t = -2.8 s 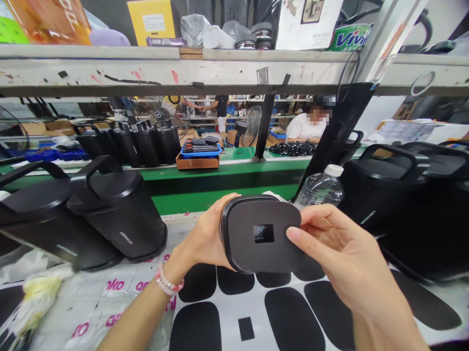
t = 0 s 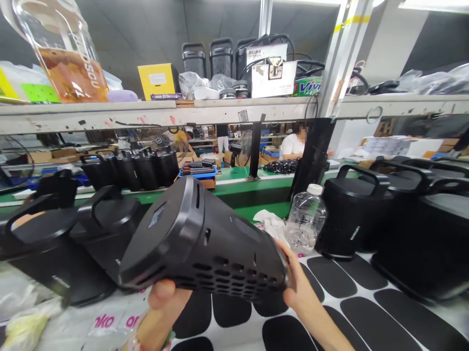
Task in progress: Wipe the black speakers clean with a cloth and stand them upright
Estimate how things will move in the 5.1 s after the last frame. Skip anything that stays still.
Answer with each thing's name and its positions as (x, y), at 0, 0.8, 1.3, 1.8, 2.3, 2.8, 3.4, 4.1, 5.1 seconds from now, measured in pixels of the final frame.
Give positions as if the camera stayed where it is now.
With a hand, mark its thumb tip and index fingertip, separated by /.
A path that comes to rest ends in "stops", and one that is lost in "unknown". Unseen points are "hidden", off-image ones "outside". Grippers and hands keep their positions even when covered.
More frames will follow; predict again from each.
black speaker with handle: (209, 244) (232, 261) (233, 268) (238, 268) (232, 267) (236, 268) (228, 275) (235, 277) (234, 278)
white wiping cloth: (271, 225) (271, 225) (255, 214) (197, 253) (310, 266) (285, 243) (250, 256) (335, 277) (303, 186)
right hand: (275, 277)/(273, 242) (278, 225)/(272, 227) (268, 216)/(266, 214) (194, 291)/(192, 258) (329, 256)/(322, 268) (286, 242)/(282, 244) (244, 279)/(242, 251) (346, 259)/(333, 271) (293, 194)/(294, 178)

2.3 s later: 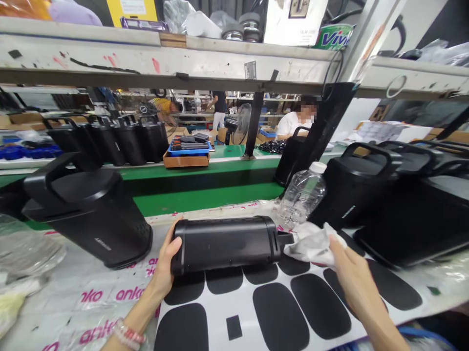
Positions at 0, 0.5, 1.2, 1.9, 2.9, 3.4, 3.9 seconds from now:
white wiping cloth: (311, 244) (289, 222) (266, 239) (342, 260) (311, 164) (346, 119) (277, 186)
clear plastic bottle with white cap: (302, 197) (302, 197) (302, 197) (302, 197) (301, 198) (285, 152) (286, 158)
left hand: (178, 233)/(181, 218) (165, 233)/(180, 218) (176, 232)/(184, 222) (181, 229)/(187, 224) stops
right hand: (324, 233)/(315, 244) (283, 220)/(277, 221) (240, 256)/(240, 229) (345, 236)/(327, 246) (295, 172)/(299, 154) (335, 122)/(333, 124) (284, 168)/(274, 170)

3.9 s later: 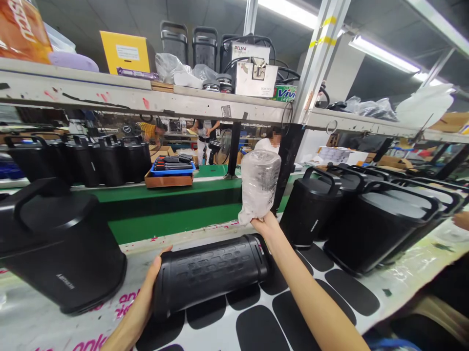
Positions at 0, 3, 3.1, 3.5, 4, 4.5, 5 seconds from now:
black speaker with handle: (211, 273) hidden hidden hidden (221, 273) stops
white wiping cloth: (254, 205) (219, 267) (197, 278) (275, 248) (284, 247) (181, 297) (198, 286)
clear plastic bottle with white cap: (259, 180) (273, 209) stops
right hand: (259, 189)/(251, 191) (201, 304)/(203, 263) (188, 316)/(188, 275) (272, 245)/(273, 247) (286, 244)/(283, 251) (182, 315)/(181, 279) (191, 320)/(191, 283)

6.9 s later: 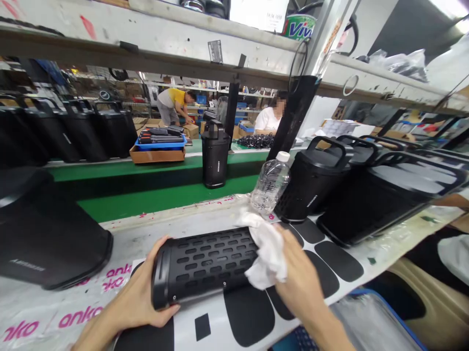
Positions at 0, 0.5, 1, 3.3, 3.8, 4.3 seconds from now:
black speaker with handle: (214, 263) (230, 270) (232, 248) (238, 275) (216, 247) (242, 207)
white wiping cloth: (265, 252) (297, 236) hidden (291, 221) (277, 223) (305, 182)
left hand: (169, 294)/(166, 238) (171, 310)/(168, 236) (183, 289)/(178, 236) (245, 291)/(229, 246) outside (151, 224)/(167, 212)
right hand: (275, 256)/(266, 233) (296, 234)/(298, 253) unknown

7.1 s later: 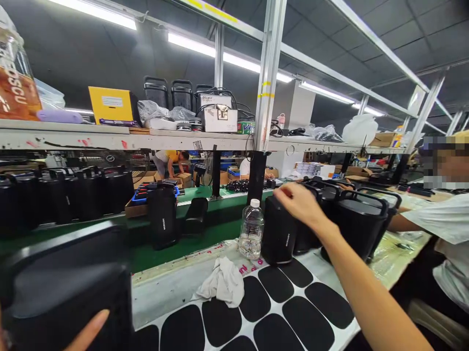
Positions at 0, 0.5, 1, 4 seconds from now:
black speaker with handle: hidden (25, 291) outside outside
black speaker with handle: (281, 229) (249, 244) (197, 268) (42, 279)
black speaker with handle: (355, 229) hidden hidden outside

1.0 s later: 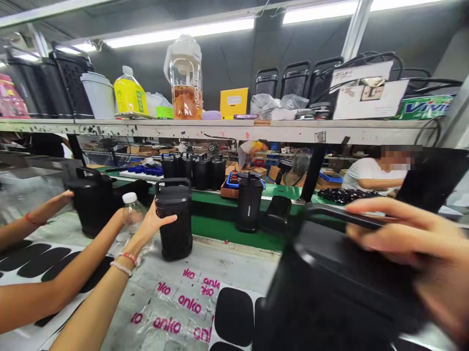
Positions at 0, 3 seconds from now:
black speaker with handle: (174, 220) (156, 213)
black speaker with handle: (344, 288) (197, 221)
left hand: (175, 214)/(168, 195) outside/(199, 278)
right hand: (358, 226)/(350, 212) (237, 255)/(258, 263)

